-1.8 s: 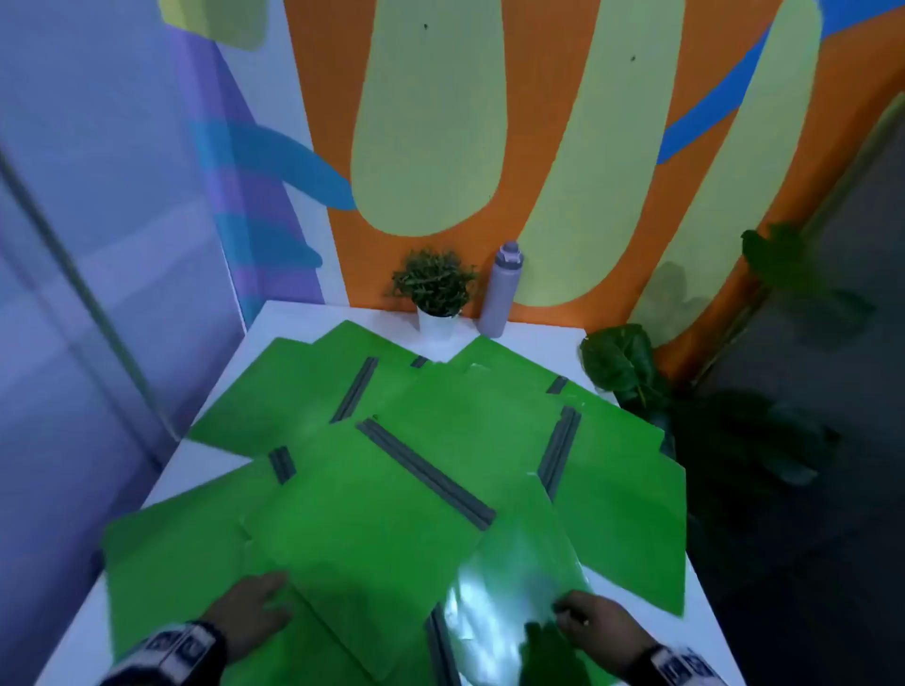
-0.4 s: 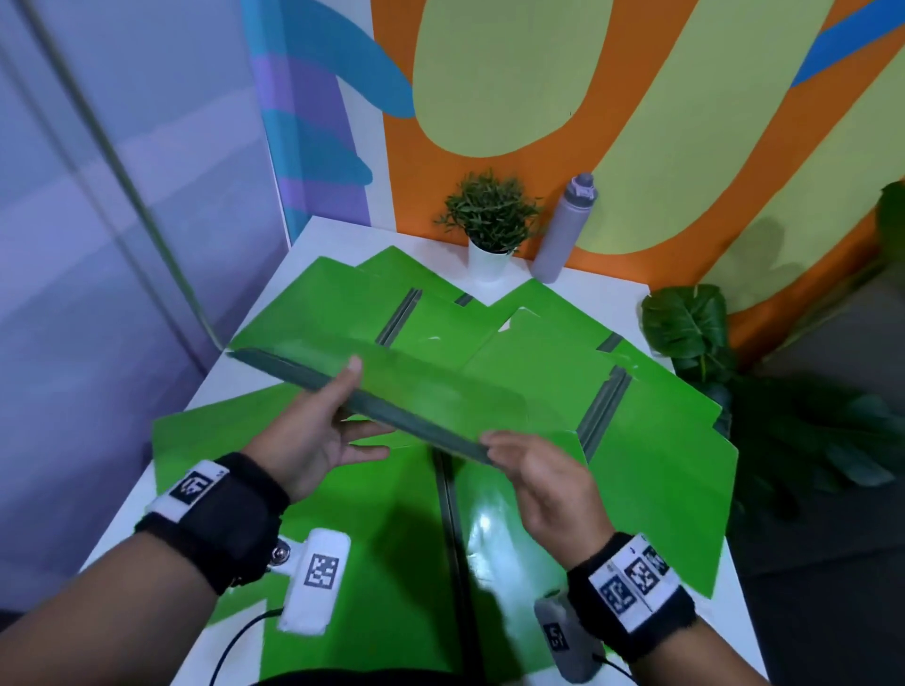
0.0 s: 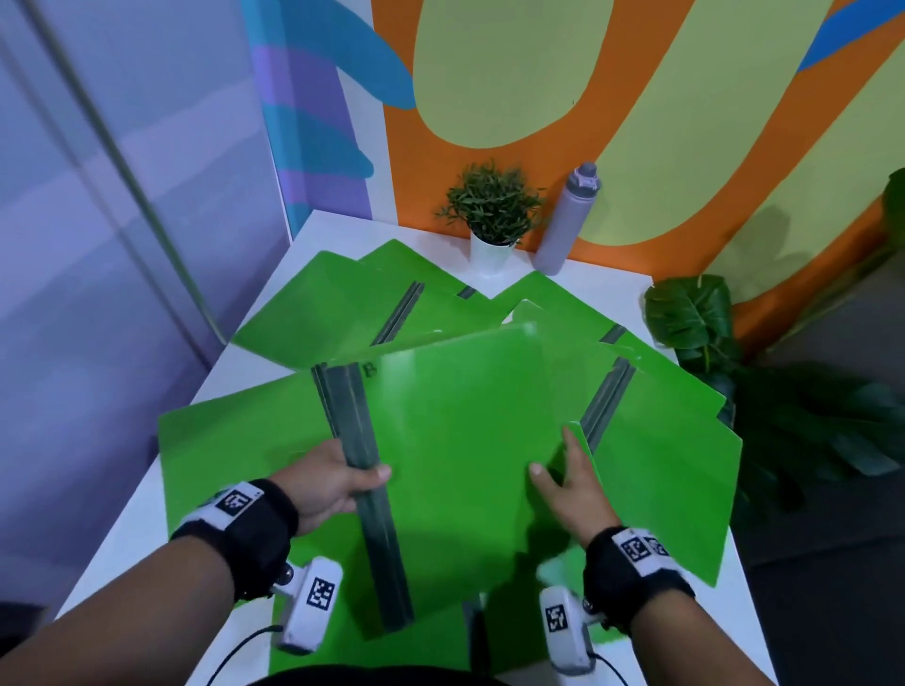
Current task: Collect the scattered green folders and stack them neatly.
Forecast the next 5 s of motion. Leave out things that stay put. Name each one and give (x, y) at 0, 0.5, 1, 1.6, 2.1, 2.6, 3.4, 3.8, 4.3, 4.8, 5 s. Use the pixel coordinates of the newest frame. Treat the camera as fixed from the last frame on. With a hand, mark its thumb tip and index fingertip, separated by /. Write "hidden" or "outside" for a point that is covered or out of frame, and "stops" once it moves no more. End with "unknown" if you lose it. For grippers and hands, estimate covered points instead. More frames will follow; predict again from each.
green folder marked B: (452, 474) (524, 536) (548, 477) (559, 465) (526, 489) (460, 456) (466, 457) (504, 466) (509, 476) (532, 472) (539, 453)
green folder with grey spine: (467, 636) (357, 552) (330, 467) (353, 474) (393, 510) (293, 529) (316, 513) (379, 430) hidden hidden hidden
green folder with grey spine: (262, 431) (262, 431) (262, 431) (262, 431) (262, 431) (262, 431) (262, 431) (262, 431) (312, 485) (317, 474) (343, 426)
left hand: (394, 476)/(389, 460) (304, 538)/(273, 530) (237, 428)/(243, 407) (275, 397)/(295, 375) (318, 565)/(386, 448) (282, 588)/(325, 443) (332, 459)/(367, 414) (346, 415)/(350, 405) (349, 532)/(325, 517) (320, 491)/(319, 505) (300, 443)/(297, 458)
right hand: (528, 467)/(559, 424) (590, 543)/(599, 552) (606, 516)/(633, 494) (581, 468)/(572, 436) (551, 493)/(545, 456) (518, 466)/(537, 444) (540, 439)/(535, 422) (573, 459)/(593, 433) (572, 484)/(601, 465) (597, 485)/(625, 465) (611, 471)/(633, 464)

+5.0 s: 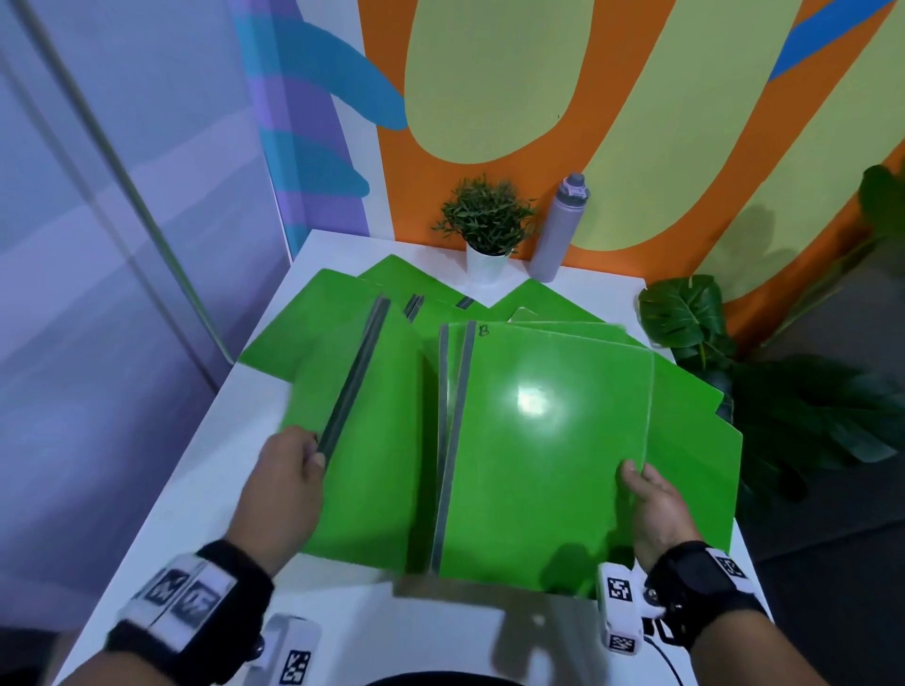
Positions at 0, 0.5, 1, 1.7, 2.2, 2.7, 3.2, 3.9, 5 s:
green folder marked B: (544, 455) (502, 439) (426, 429) (403, 433) (433, 461) (433, 458) (439, 449) hidden hidden
green folder with grey spine: (361, 431) (402, 406) hidden hidden hidden hidden hidden hidden hidden
green folder with grey spine: (686, 446) (686, 446) (609, 398) (576, 426) (608, 470) (605, 469) (523, 348) (480, 445) (498, 475)
green folder with grey spine: (325, 325) (325, 325) (325, 325) (325, 325) (325, 325) (325, 325) (325, 325) (325, 325) (372, 429)
left hand: (314, 453)/(313, 468) (365, 456)/(387, 442) (355, 462)/(360, 418) (331, 465)/(328, 426) (366, 490)/(360, 453) (368, 488)/(363, 453) (383, 482)/(374, 449) (412, 483)/(420, 442) (358, 538)/(347, 537)
right hand: (615, 468)/(636, 461) (569, 468)/(591, 448) (536, 437)/(549, 421) (543, 527)/(526, 487) (621, 575)/(644, 553) (615, 568)/(632, 556) (587, 403)/(588, 398) (549, 462)/(582, 435) (564, 485)/(586, 470)

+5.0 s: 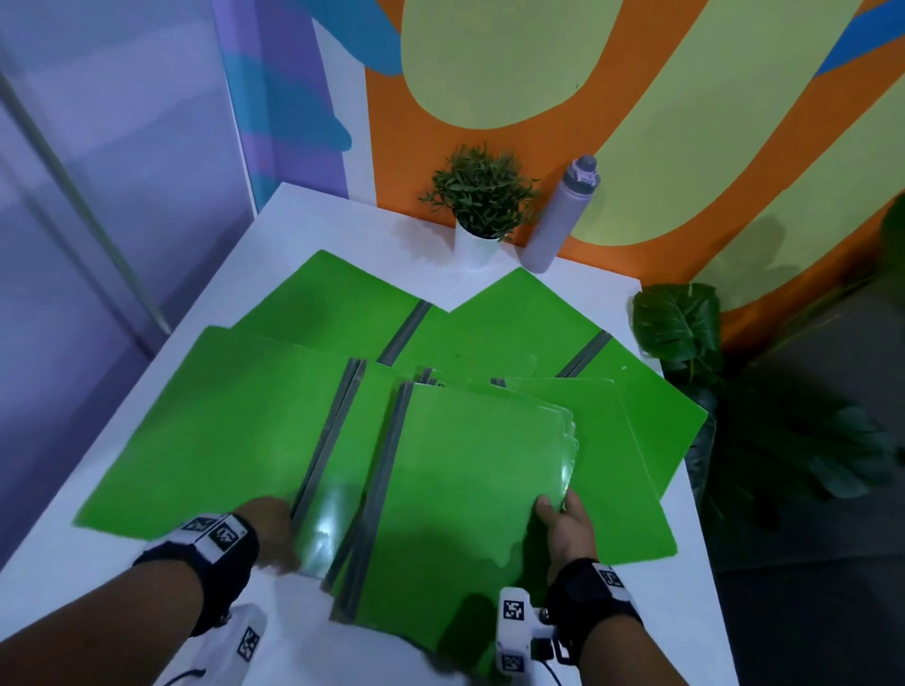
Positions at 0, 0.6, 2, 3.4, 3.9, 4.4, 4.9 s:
green folder with grey spine: (467, 509) (510, 500) hidden hidden hidden hidden hidden
green folder with grey spine: (318, 450) (295, 344) (366, 499) hidden hidden hidden hidden
green folder with grey spine: (615, 460) (615, 460) (520, 482) (409, 428) (383, 453) (369, 424) (359, 420)
green folder with grey spine: (403, 332) (403, 332) (403, 332) (403, 332) (403, 332) (403, 332) (468, 531)
green folder with grey spine: (580, 358) (580, 358) (580, 358) (580, 358) (580, 358) (578, 382) (569, 414)
left hand: (299, 554)/(286, 553) (227, 363)/(203, 381) (299, 499)/(277, 497) (313, 436)/(325, 463) (352, 466)/(313, 488) (312, 440)/(291, 426) (292, 437)/(277, 412)
right hand: (537, 507)/(561, 490) (583, 510)/(611, 501) (535, 565)/(556, 559) (438, 526)/(436, 494) (461, 526)/(454, 483) (504, 454)/(515, 416) (487, 511)/(482, 463)

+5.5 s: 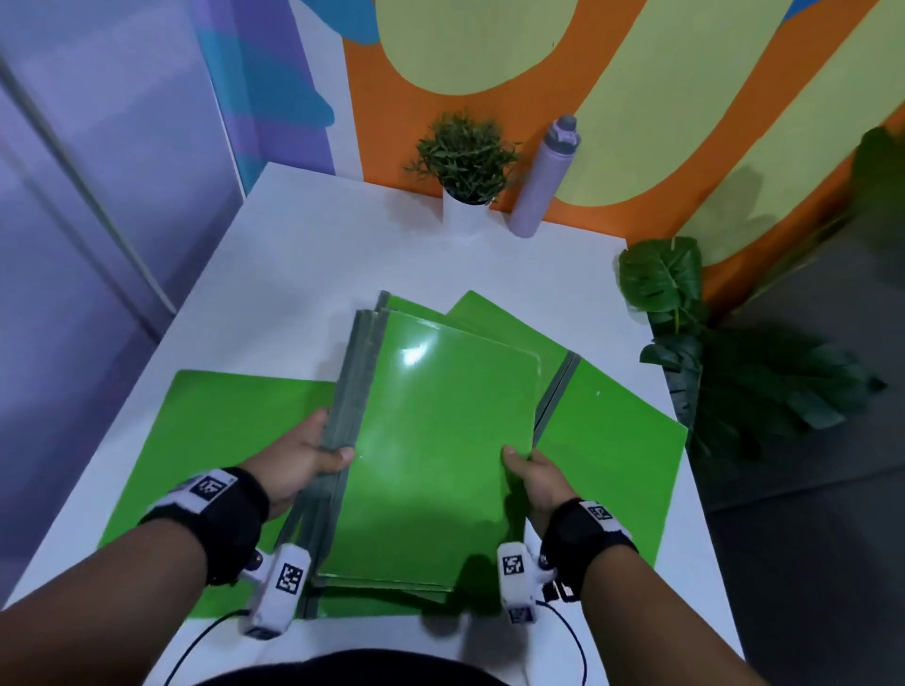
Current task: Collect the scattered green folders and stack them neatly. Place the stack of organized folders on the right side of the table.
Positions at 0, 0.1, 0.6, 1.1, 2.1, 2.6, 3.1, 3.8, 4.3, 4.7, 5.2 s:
green folder with grey spine: (431, 453) (445, 458) (489, 510) (498, 492) hidden hidden hidden hidden hidden hidden hidden
green folder with grey spine: (233, 438) (233, 438) (314, 501) (310, 447) (425, 476) (353, 423) (347, 424) hidden hidden hidden hidden
green folder with grey spine: (573, 417) (573, 417) (573, 417) (573, 417) (573, 417) (541, 417) (569, 388) (395, 425) (417, 450) (482, 449) (460, 506)
left hand: (358, 456)/(360, 416) (370, 455)/(376, 427) (342, 504)/(302, 482) (311, 436)/(307, 441) (350, 463)/(342, 449) (293, 421)/(276, 423) (290, 425)/(270, 432) (328, 398)/(314, 425) (362, 459)/(314, 435) (354, 427)/(360, 383) (337, 426)/(344, 357)
right hand: (500, 451)/(525, 448) (514, 461)/(539, 449) (562, 500)/(578, 480) (570, 491)/(588, 471) (495, 466)/(520, 434) (502, 480)/(517, 426) (561, 461)/(535, 419) (434, 521)/(396, 502) (460, 527)/(421, 503) (524, 399)/(544, 378) (505, 420)/(511, 380)

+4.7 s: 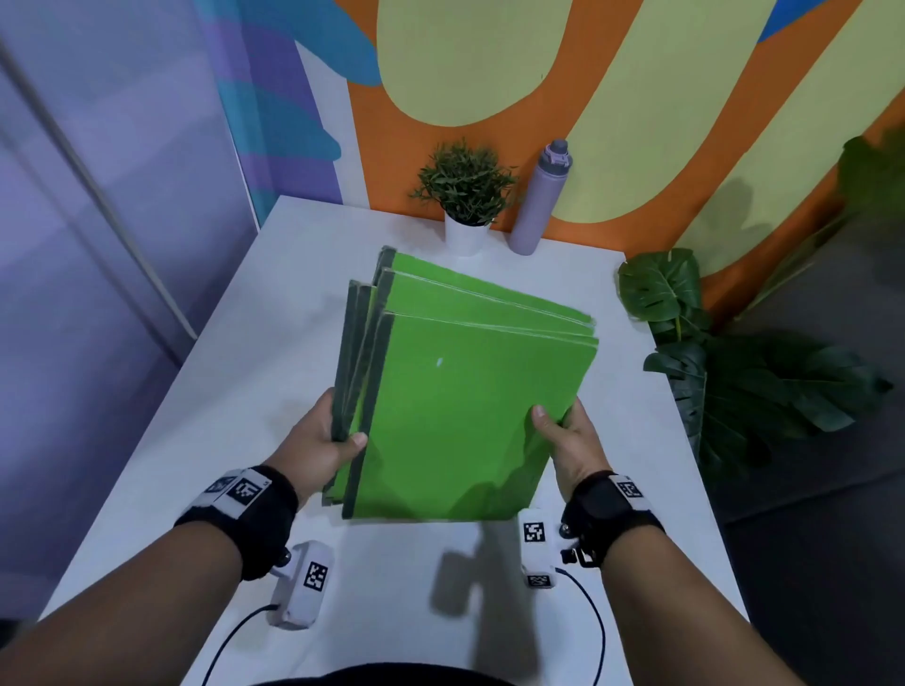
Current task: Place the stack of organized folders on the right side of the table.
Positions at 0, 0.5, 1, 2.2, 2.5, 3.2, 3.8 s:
green folder with grey spine: (460, 410) (436, 430) (429, 437) (433, 402) (432, 398) (423, 329) (527, 327)
left hand: (366, 438)/(370, 396) (349, 437)/(355, 372) (347, 327)/(336, 311) (377, 407)/(362, 372) (376, 422)/(363, 396) (366, 356)/(366, 380) (352, 460)/(323, 416)
right hand: (526, 408)/(546, 387) (508, 427)/(512, 388) (539, 364)/(540, 334) (540, 396)/(538, 403) (523, 413)/(524, 424) (488, 401)/(493, 381) (539, 400)/(539, 407)

